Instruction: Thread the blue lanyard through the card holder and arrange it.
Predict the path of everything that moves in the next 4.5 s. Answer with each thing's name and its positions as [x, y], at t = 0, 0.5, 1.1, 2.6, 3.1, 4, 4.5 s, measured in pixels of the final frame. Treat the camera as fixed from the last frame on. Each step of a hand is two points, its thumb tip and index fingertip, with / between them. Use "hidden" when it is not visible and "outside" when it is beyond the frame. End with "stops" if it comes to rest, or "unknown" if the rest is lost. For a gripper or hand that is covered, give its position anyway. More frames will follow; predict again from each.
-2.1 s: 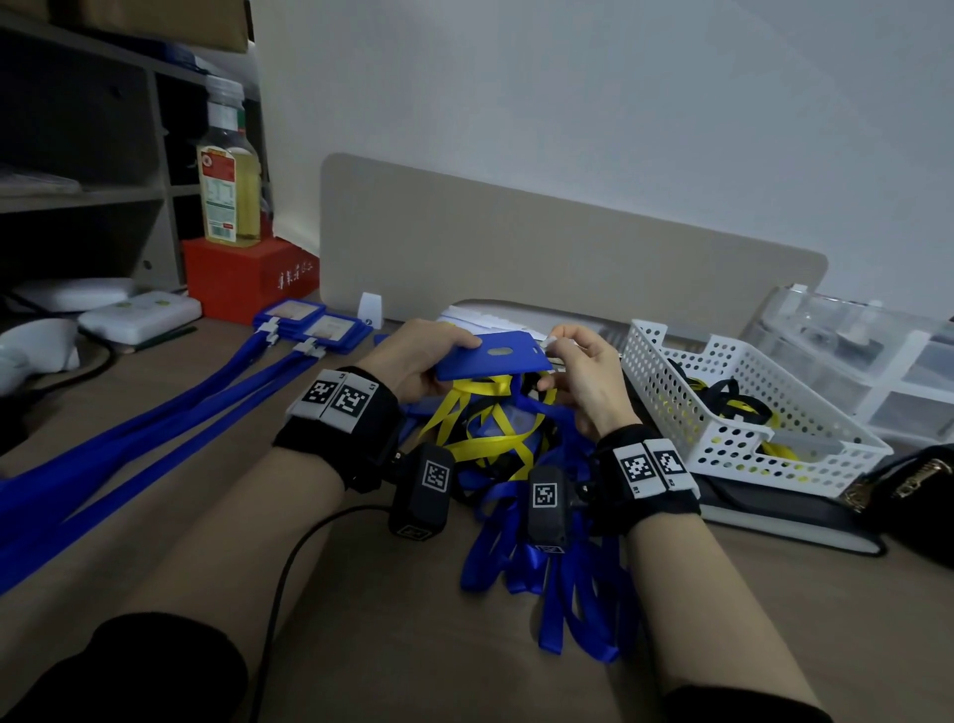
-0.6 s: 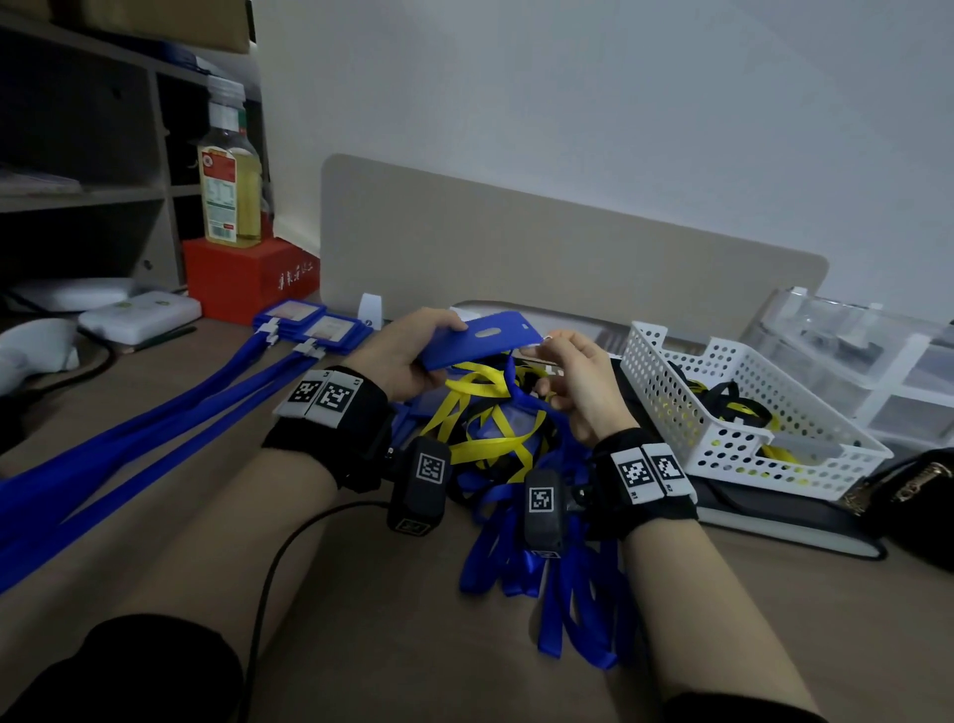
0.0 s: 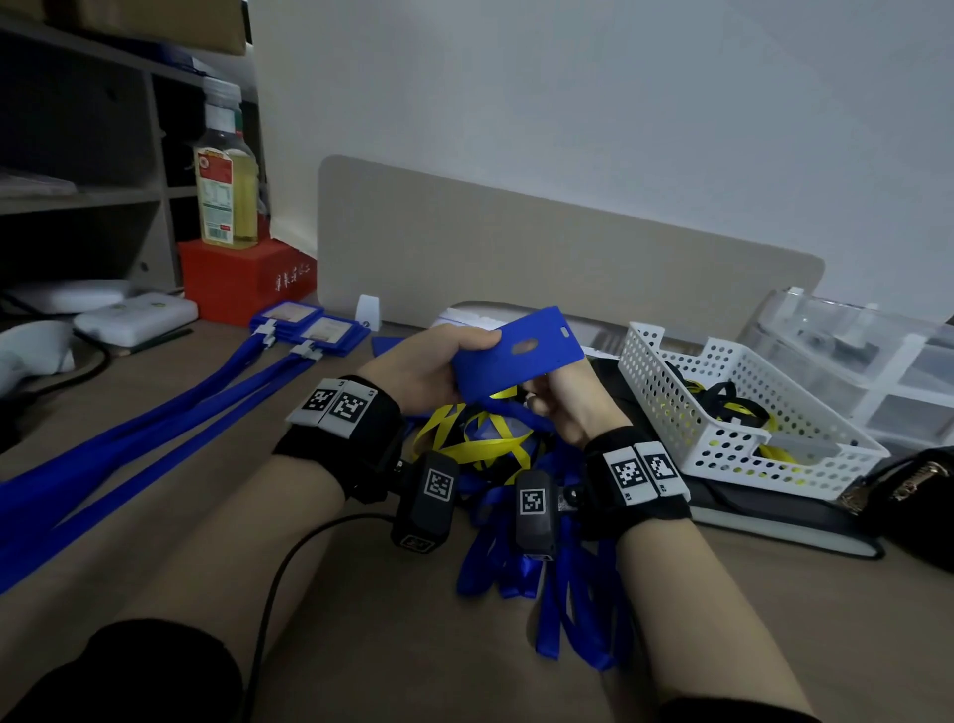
blue card holder: [517, 353] [517, 362] [517, 363] [470, 353] [468, 344] [471, 353] [486, 321]
left hand: [501, 339]/[509, 349] [496, 350]/[517, 361] [496, 351]/[519, 363] [456, 339]/[449, 343] [453, 321]/[454, 322] [482, 325]/[468, 323] [460, 275]/[468, 313]
right hand: [526, 352]/[533, 354] [515, 357]/[506, 359] [520, 356]/[515, 360] [526, 351]/[530, 344] [509, 341]/[512, 346] [522, 323]/[514, 318] [513, 320]/[504, 361]

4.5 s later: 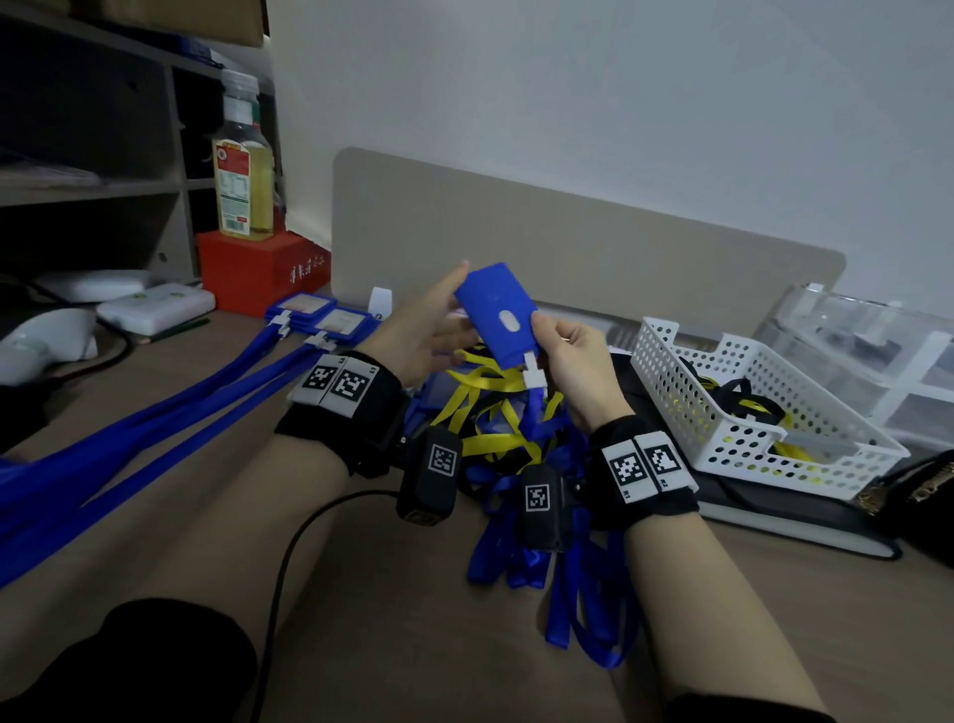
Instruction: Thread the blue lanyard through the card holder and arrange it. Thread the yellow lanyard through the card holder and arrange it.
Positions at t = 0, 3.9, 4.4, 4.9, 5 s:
blue card holder: [499, 313] [338, 317] stops
blue lanyard: [540, 420] [190, 412] stops
left hand: [474, 267]/[481, 306] [377, 365]/[373, 382] [444, 442]/[416, 403] [411, 409]/[395, 364] [428, 381]/[409, 338]
right hand: [527, 312]/[517, 353] [441, 301]/[440, 312] [498, 388]/[504, 389] [492, 382]/[500, 379] [498, 374]/[499, 374]

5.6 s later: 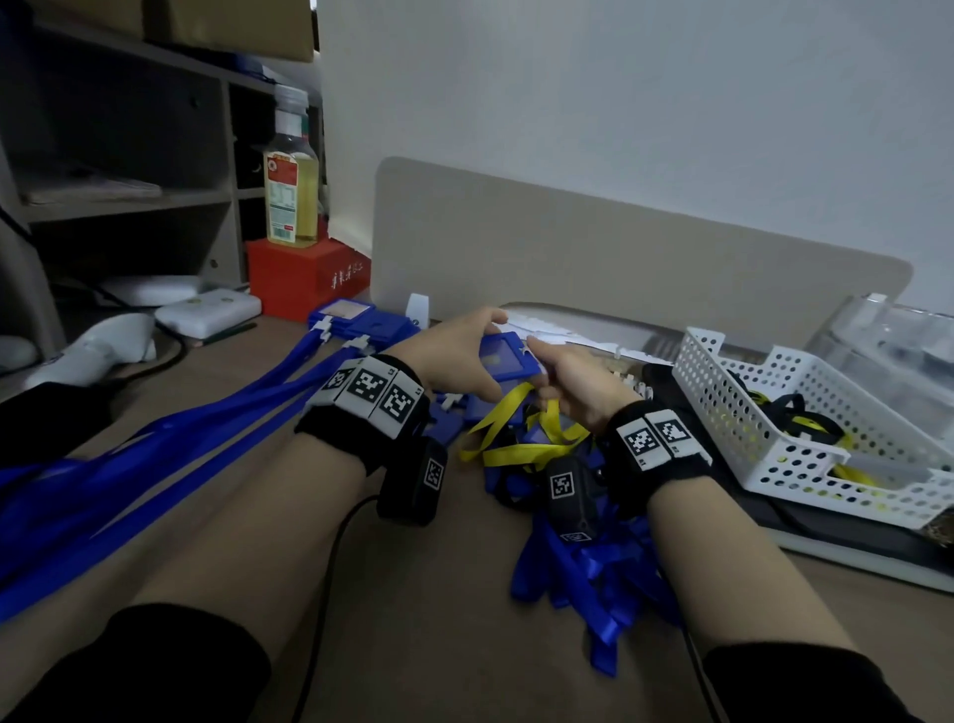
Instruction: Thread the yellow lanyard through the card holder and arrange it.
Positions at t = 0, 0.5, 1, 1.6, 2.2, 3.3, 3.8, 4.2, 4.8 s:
blue card holder: [507, 358] [511, 353] [501, 363] [514, 338] [474, 281] [445, 301] [503, 326] [531, 331] [537, 334]
yellow lanyard: [510, 413] [509, 417] [503, 427] [546, 378] [530, 364] [528, 381] [720, 321] [747, 377] [836, 438]
left hand: [497, 394]/[506, 319] [510, 365]/[512, 345] [487, 380]/[509, 324] [548, 318]/[536, 359] [498, 252]/[499, 292] [470, 271]/[465, 313] [543, 301]/[528, 349] [567, 292]/[549, 356] [549, 314]/[543, 351]
right hand: [525, 337]/[527, 361] [542, 366]/[545, 383] [532, 347]/[550, 379] [613, 302]/[600, 321] [531, 330]/[493, 344] [522, 351]/[520, 377] [724, 317]/[709, 315] [748, 354]/[768, 355] [637, 361]/[644, 372]

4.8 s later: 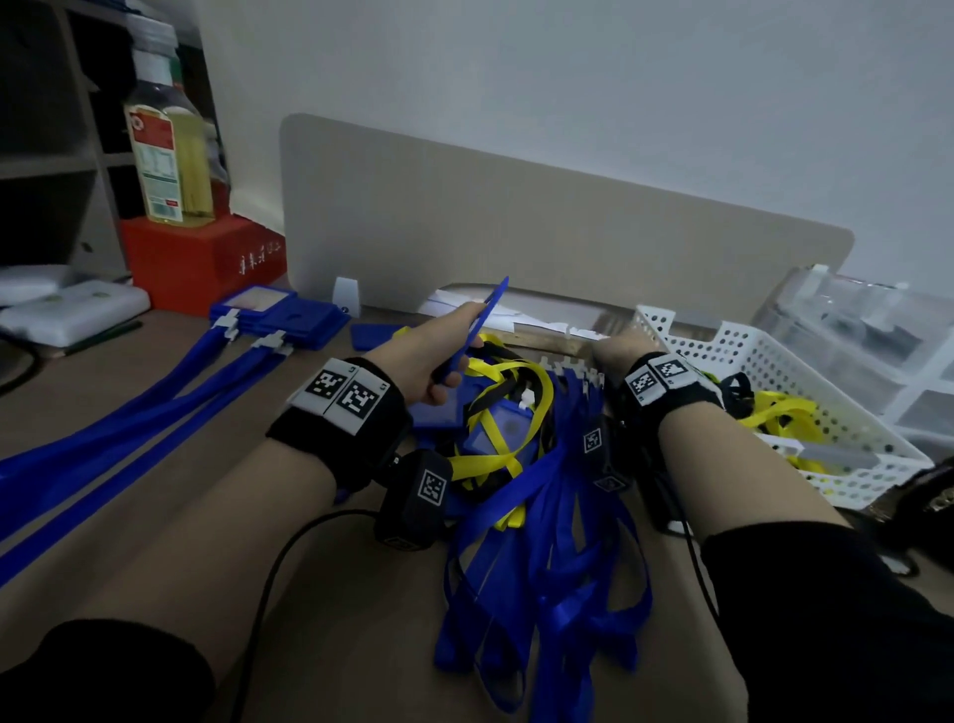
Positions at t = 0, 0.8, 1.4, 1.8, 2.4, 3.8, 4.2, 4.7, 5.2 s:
blue card holder: [474, 328] [473, 332] [468, 348] [489, 359] [483, 381] [479, 392] [472, 383] [470, 385] [464, 387]
blue lanyard: hidden [586, 433] [587, 418] [573, 409] [557, 455] [545, 454] [529, 440] stops
left hand: [487, 304]/[482, 347] [483, 306]/[479, 343] [483, 320]/[485, 354] [505, 306]/[509, 352] [486, 335]/[494, 362] [499, 336]/[491, 379] [483, 325]/[471, 366] [494, 328]/[491, 368] [500, 339]/[485, 373]
right hand: [587, 348]/[594, 358] [600, 384]/[604, 384] [595, 322]/[597, 339] [547, 320]/[551, 323] [504, 369]/[498, 371] [502, 348]/[504, 358] [521, 333]/[507, 327] [513, 342]/[506, 336] [511, 349]/[513, 346]

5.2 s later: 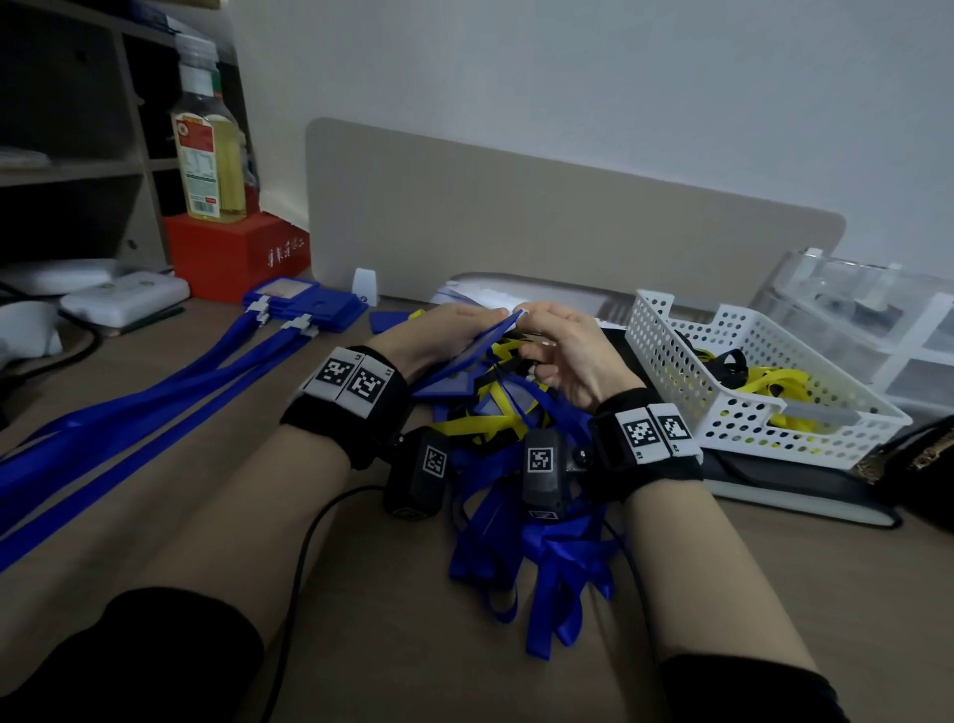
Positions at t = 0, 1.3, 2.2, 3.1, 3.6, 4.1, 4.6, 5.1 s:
blue card holder: [474, 352] [465, 361] [438, 323] [437, 324] [453, 320] [446, 330] [448, 328] [530, 240]
blue lanyard: [537, 402] [518, 406] [498, 387] [491, 389] [505, 394] [502, 407] [503, 411] [510, 388]
left hand: [506, 310]/[492, 338] [481, 296]/[452, 323] [403, 256]/[396, 278] [403, 261]/[393, 276] [463, 290]/[445, 317] [475, 293]/[457, 303] [481, 298]/[449, 255] [462, 238]/[471, 277]
right hand: [516, 318]/[518, 314] [513, 323]/[512, 318] [489, 309]/[492, 312] [483, 310]/[483, 313] [511, 298]/[495, 286] [499, 291]/[491, 276] [482, 320]/[479, 328] [529, 282]/[530, 282]

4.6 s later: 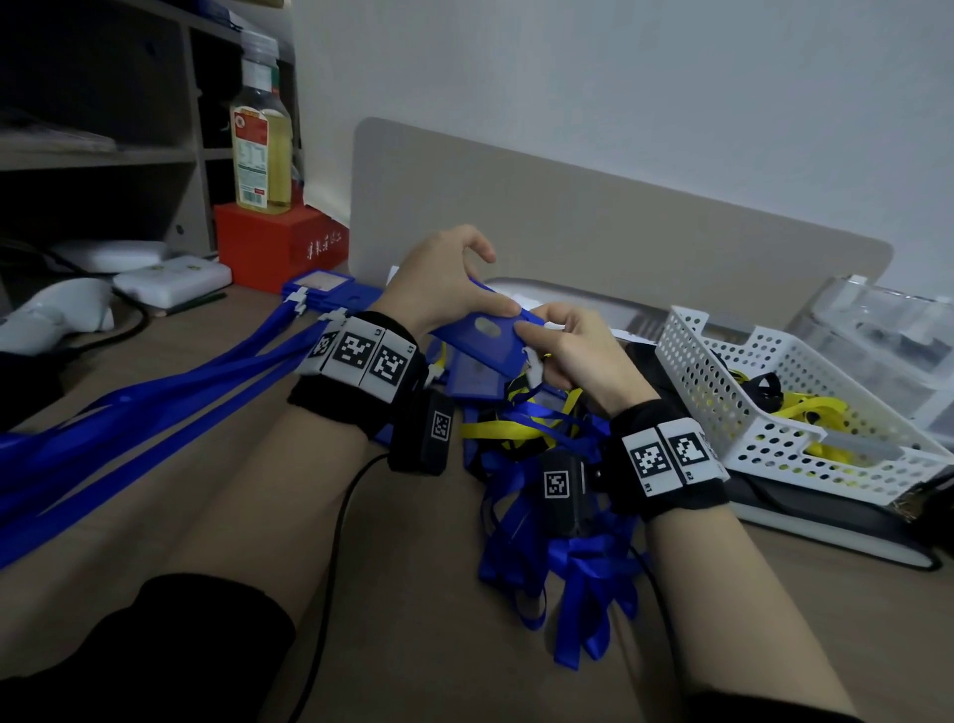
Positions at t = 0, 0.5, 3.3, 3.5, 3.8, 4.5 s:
blue card holder: [487, 331] [576, 249] hidden [351, 294] [359, 296] [359, 296]
blue lanyard: [543, 417] [549, 395] [131, 393] [158, 395] [198, 381] [198, 381]
left hand: [522, 304]/[493, 260] [507, 244]/[510, 282] outside [12, 411]/outside [202, 332]/[165, 356] [452, 417]/[407, 397]
right hand: [521, 326]/[517, 334] [570, 291]/[572, 291] unknown

